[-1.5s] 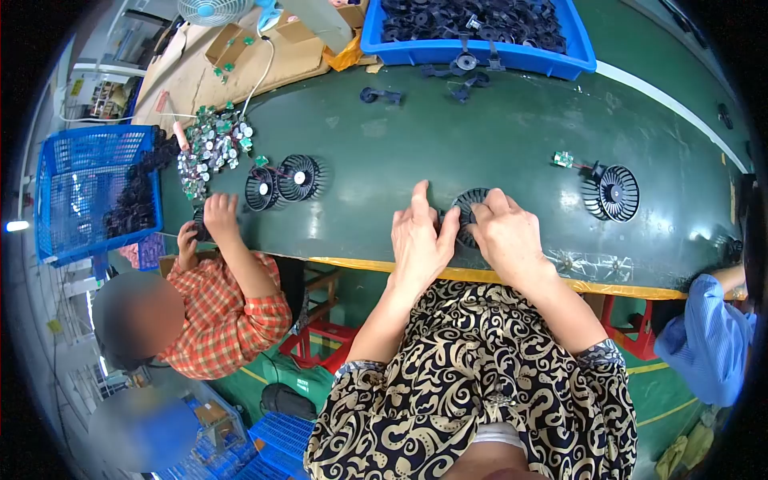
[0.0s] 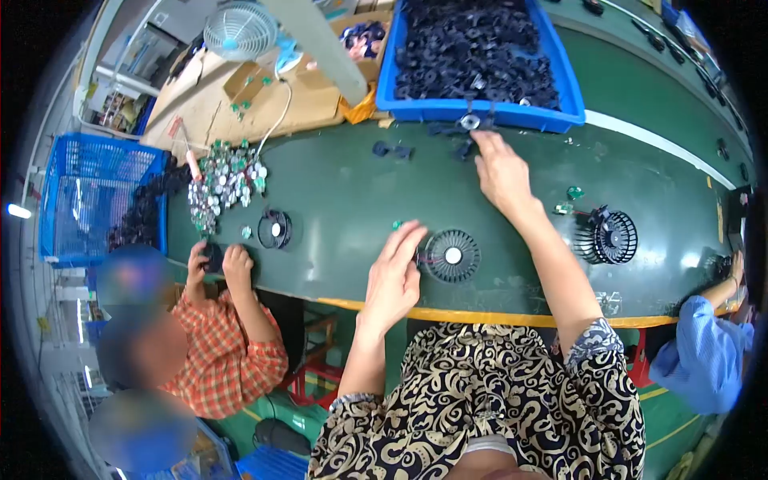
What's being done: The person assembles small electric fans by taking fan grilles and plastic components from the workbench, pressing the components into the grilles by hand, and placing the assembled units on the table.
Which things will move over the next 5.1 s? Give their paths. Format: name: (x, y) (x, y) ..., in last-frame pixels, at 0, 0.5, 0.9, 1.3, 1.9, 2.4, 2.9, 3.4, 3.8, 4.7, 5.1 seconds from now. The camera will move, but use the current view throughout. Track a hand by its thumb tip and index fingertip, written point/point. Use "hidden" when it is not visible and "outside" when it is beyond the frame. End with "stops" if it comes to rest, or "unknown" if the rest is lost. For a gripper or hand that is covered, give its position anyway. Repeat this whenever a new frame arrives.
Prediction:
round black fan grille: (452, 256) (451, 258) (468, 265) (475, 270) (472, 269) (492, 262) (623, 237) stops
round black fan grille: (275, 229) (275, 229) (275, 229) (275, 229) (275, 229) (275, 229) (275, 229) (275, 229) (275, 229) (332, 217) (334, 217)
black plastic motor cover: (468, 148) (520, 231) (530, 234) (465, 275) (466, 270) (487, 265) hidden hidden hidden hidden hidden
handful of black plastic motor covers: hidden hidden hidden hidden hidden hidden hidden hidden (509, 84) (493, 81) (491, 65)
left hand: (407, 264)/(422, 228) (419, 254)/(414, 246) (429, 265)/(426, 264) (436, 271)/(434, 271) (450, 264)/(429, 240) (455, 259)/(443, 238) (367, 246)/(353, 231) (332, 240)/(312, 228) (332, 238)/(314, 227) (344, 235)/(337, 227) (345, 233)/(340, 227)
right hand: (480, 157)/(477, 138) (523, 237)/(521, 219) (533, 245)/(538, 227) (476, 283)/(480, 261) (479, 278)/(480, 271) (487, 302)/(488, 283) (610, 255)/(619, 243) (513, 107)/(548, 60) (488, 98)/(507, 57) (487, 82)/(499, 62) (489, 63)/(491, 31)

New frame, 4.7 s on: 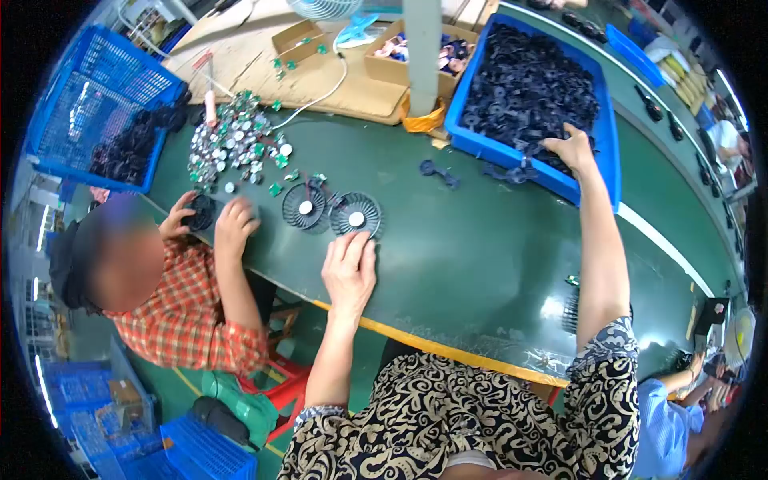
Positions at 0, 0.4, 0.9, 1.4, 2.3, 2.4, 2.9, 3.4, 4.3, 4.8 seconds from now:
round black fan grille: (355, 217) (358, 218) (367, 226) (459, 288) (479, 302) (485, 309) (500, 325) (496, 321) (632, 322) (653, 309)
round black fan grille: hidden hidden hidden hidden hidden hidden hidden (297, 244) (297, 244) (279, 242)
handful of black plastic motor covers: (546, 142) (563, 135) (505, 212) (516, 218) stops
black plastic motor cover: hidden hidden hidden (521, 334) (537, 331) (538, 331) (490, 325) (485, 319) (622, 317) hidden
left hand: (369, 243)/(366, 233) (371, 241)/(368, 233) (380, 248)/(379, 241) (456, 325)/(466, 301) (440, 299)/(437, 293) (446, 304)/(445, 298) (457, 309)/(459, 305) (472, 312)/(465, 293) (363, 256)/(354, 236) (270, 230)/(253, 216)
right hand: (543, 142)/(557, 126) (564, 134)/(576, 105) (501, 234)/(509, 189) (548, 290)/(558, 281) (544, 322)/(548, 311) (542, 325)/(549, 314) (490, 335)/(503, 321) (486, 328)/(497, 326) (602, 331)/(615, 323) (644, 316)/(654, 311)

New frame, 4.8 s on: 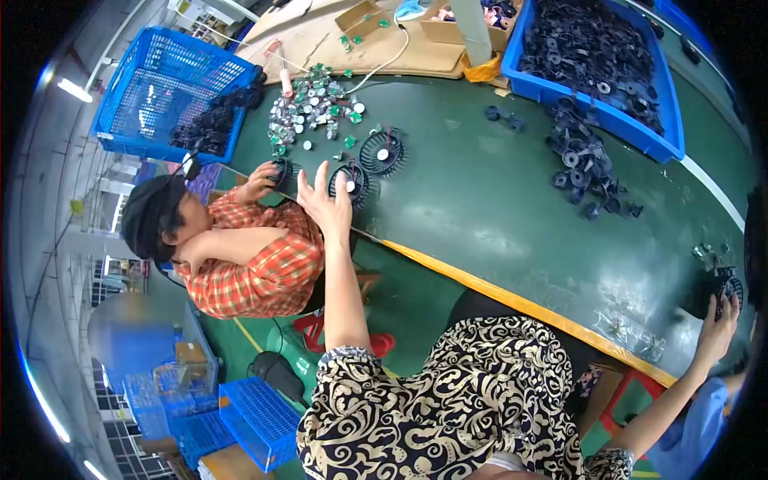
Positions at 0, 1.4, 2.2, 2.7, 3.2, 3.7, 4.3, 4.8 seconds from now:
round black fan grille: (727, 292) (734, 313) (734, 313) (734, 313) (734, 313) (734, 313) (734, 313) hidden
round black fan grille: (383, 154) (383, 154) (383, 154) (383, 154) (383, 154) (383, 154) (440, 186) (546, 253)
round black fan grille: (349, 186) (550, 263) (568, 279) (564, 280) (560, 279) (572, 277) (670, 300) (670, 300)
black plastic motor cover: hidden (639, 280) (564, 284) (554, 277) (553, 279) (566, 277) hidden hidden
black plastic motor cover: hidden (602, 227) (602, 227) (602, 227) (602, 227) (602, 227) (604, 233) (599, 255)
left hand: (342, 176)/(325, 163) (513, 255)/(515, 238) (530, 266)/(530, 262) (525, 270)/(526, 266) (542, 264)/(534, 243) (544, 257)/(540, 228) (454, 213)/(451, 187) (501, 263)/(519, 231)
right hand: (719, 300)/(728, 297) (633, 278)/(649, 253) (563, 295)/(582, 277) (559, 292)/(574, 272) (564, 294)/(568, 284) (556, 305)/(579, 274) (602, 252)/(615, 242) (594, 276)/(601, 260)

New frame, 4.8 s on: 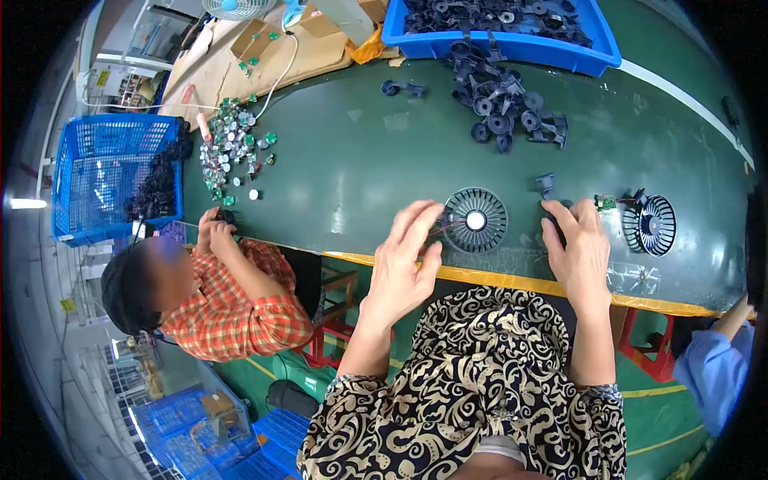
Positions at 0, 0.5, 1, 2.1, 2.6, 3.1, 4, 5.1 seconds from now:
round black fan grille: (475, 220) (487, 225) (504, 236) (501, 238) (663, 215) (665, 229) stops
round black fan grille: hidden hidden (294, 188) (294, 188) (308, 182) (473, 206) (499, 228) (514, 235)
black plastic motor cover: (550, 198) (551, 216) (490, 240) (489, 241) (651, 209) hidden hidden hidden
black plastic motor cover: hidden hidden hidden hidden hidden hidden (583, 216) (499, 235)
left hand: (432, 244)/(439, 206) (441, 233)/(437, 225) (454, 239)/(456, 234) (458, 219)/(449, 197) (325, 186)/(314, 183) (484, 256)/(459, 232) (457, 246)/(451, 207) (469, 233)/(466, 234)
right hand: (549, 224)/(551, 204) (554, 227)/(562, 207) (505, 253)/(511, 228) (492, 279)/(494, 241) (647, 240)/(656, 226) (584, 194)/(594, 175) (581, 216)/(589, 194) (509, 250)/(517, 225)

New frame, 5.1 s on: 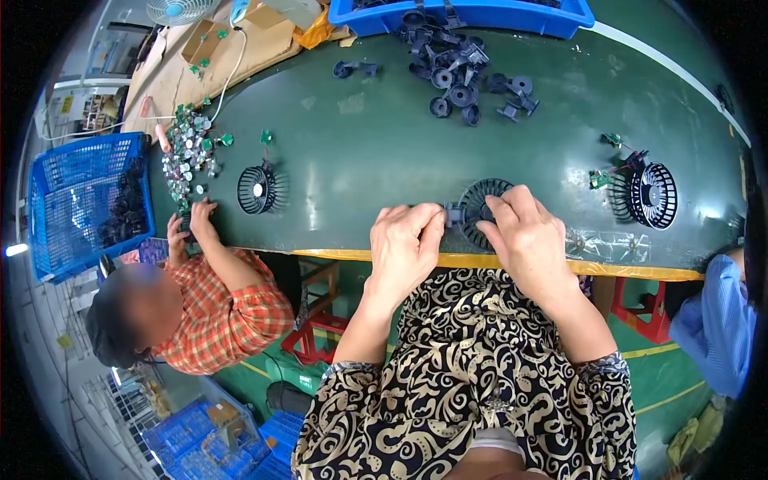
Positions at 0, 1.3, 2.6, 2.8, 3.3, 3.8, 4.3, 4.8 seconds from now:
round black fan grille: (490, 212) (489, 211) (661, 194) stops
round black fan grille: (257, 190) (257, 190) (434, 186) (431, 187) (435, 183) (462, 191) (499, 207) (492, 206)
black plastic motor cover: (508, 85) (508, 85) (509, 85) (501, 82) (549, 172) (562, 197) (479, 206) (475, 209)
left hand: (440, 215)/(437, 216) (394, 181)/(373, 158) (443, 246)/(443, 211) (409, 221)/(401, 193) (393, 192)/(386, 182) (412, 208)/(409, 203) (442, 214)/(439, 210) (440, 216)/(438, 214)
right hand: (485, 229)/(492, 201) (481, 255)/(479, 216) (527, 103)/(531, 87) (513, 94)/(513, 77) (552, 179)/(559, 147) (565, 189)/(573, 166) (491, 216)/(504, 197) (489, 219)/(499, 198)

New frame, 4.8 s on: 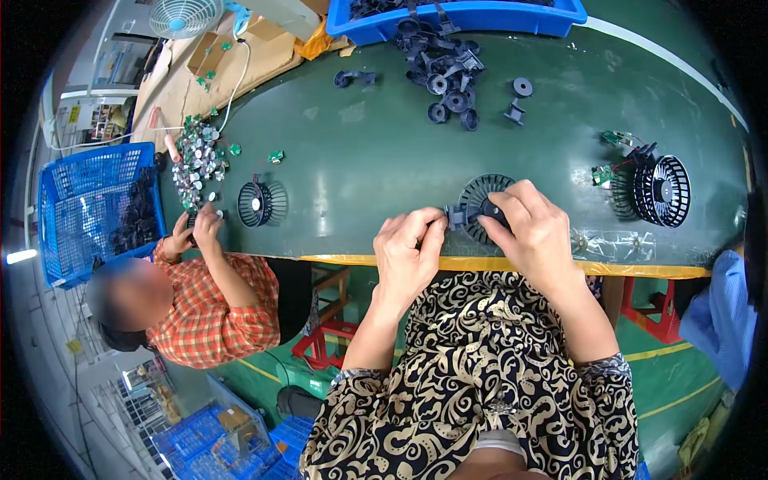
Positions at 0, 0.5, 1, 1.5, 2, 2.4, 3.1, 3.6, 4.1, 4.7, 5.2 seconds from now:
round black fan grille: (488, 209) (487, 209) (484, 211) (477, 218) (592, 188) (696, 188) (726, 183) stops
round black fan grille: (256, 204) (256, 204) (256, 204) (256, 204) (256, 204) (256, 199) (427, 181) (434, 191) (455, 197) (479, 212) (480, 210)
black plastic motor cover: (476, 212) (478, 213) (471, 214) (473, 218) (567, 189) (683, 176) hidden hidden hidden hidden hidden
black plastic motor cover: (520, 97) (520, 97) (520, 97) (520, 97) (520, 97) (520, 97) (520, 97) (526, 138) (544, 144) (464, 211) (467, 212)
left hand: (441, 220)/(438, 218) (450, 210)/(436, 197) (471, 210)/(428, 172) (460, 206)/(434, 175) (277, 176)/(261, 163) (244, 199)/(219, 187) (428, 238)/(430, 211) (388, 210)/(378, 191) (405, 207)/(403, 203) (429, 214)/(429, 210) (439, 208)/(428, 203)
right hand: (489, 222)/(498, 201) (502, 218)/(504, 213) (490, 219)/(501, 210) (470, 239)/(479, 205) (555, 234)/(563, 211) (665, 195)/(680, 180) (545, 106)/(525, 80) (532, 147)/(532, 125) (545, 162)/(553, 136) (480, 226)/(482, 198) (490, 225)/(490, 210)

